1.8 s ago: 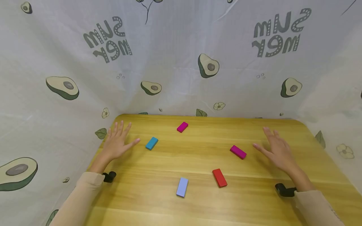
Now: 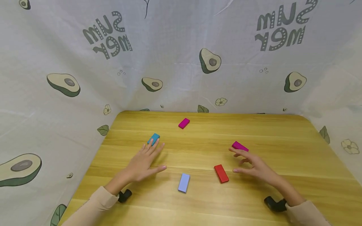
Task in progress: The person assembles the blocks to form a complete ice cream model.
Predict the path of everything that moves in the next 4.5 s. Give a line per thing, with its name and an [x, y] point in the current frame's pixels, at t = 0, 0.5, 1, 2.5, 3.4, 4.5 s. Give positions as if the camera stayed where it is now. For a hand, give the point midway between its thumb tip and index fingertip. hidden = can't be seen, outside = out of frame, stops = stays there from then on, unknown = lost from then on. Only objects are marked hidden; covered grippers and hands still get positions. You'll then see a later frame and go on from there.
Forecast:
left hand: [171, 155] [176, 162] [181, 169] [188, 182] [189, 185] [188, 186]
right hand: [238, 161] [234, 166] [232, 168] [230, 176] [229, 177] [227, 175]

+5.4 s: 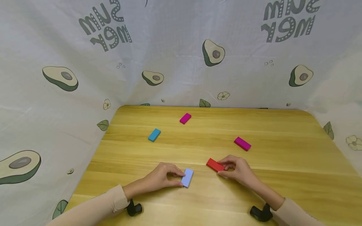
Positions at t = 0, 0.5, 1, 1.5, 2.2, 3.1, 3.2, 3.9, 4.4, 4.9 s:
light periwinkle blue block: [187, 178] [189, 177] [192, 175] [195, 174] [199, 173] stops
red block: [215, 166] [212, 164] [209, 161] [208, 161] [206, 160] [203, 160] [203, 160] stops
left hand: [191, 183] [193, 182] [196, 180] [200, 179] [203, 178] stops
right hand: [225, 170] [222, 168] [219, 165] [217, 163] [216, 163] [212, 163] stops

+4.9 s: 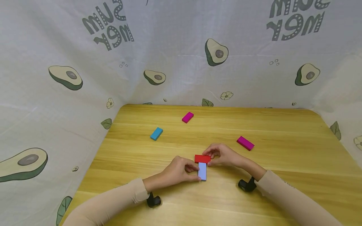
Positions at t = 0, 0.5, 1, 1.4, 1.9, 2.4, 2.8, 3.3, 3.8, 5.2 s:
left hand: [207, 177] [202, 163] stops
right hand: [213, 161] [216, 156] [227, 145] [244, 135] [253, 136] [255, 139] [256, 141] [255, 143] stops

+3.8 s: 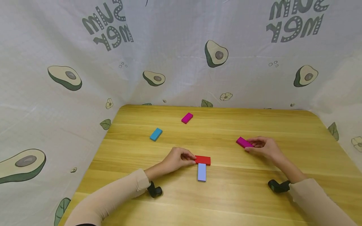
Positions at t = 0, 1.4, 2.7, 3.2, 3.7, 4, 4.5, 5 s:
magenta block: [245, 144] [245, 144] [239, 145] [237, 144] [234, 144] [232, 144] [228, 145] [224, 146]
right hand: [254, 145] [254, 146] [249, 146] [247, 146] [243, 145] [241, 145] [237, 146] [233, 147]

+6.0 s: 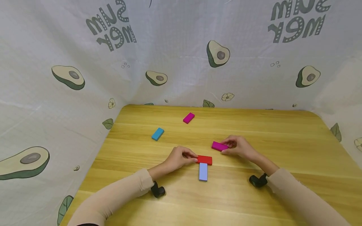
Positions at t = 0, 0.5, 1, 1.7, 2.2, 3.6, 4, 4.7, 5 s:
magenta block: [220, 147] [219, 147] [217, 148] [215, 149] [213, 150] [208, 153] [207, 153] stops
right hand: [229, 149] [228, 150] [226, 151] [223, 152] [222, 153] [218, 153] [216, 153] stops

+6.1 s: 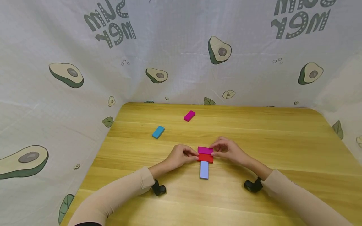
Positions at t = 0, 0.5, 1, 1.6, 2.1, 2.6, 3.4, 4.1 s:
left hand: [205, 158] [205, 159] [206, 158] [196, 144] [175, 127] [166, 127] [163, 133] [163, 135]

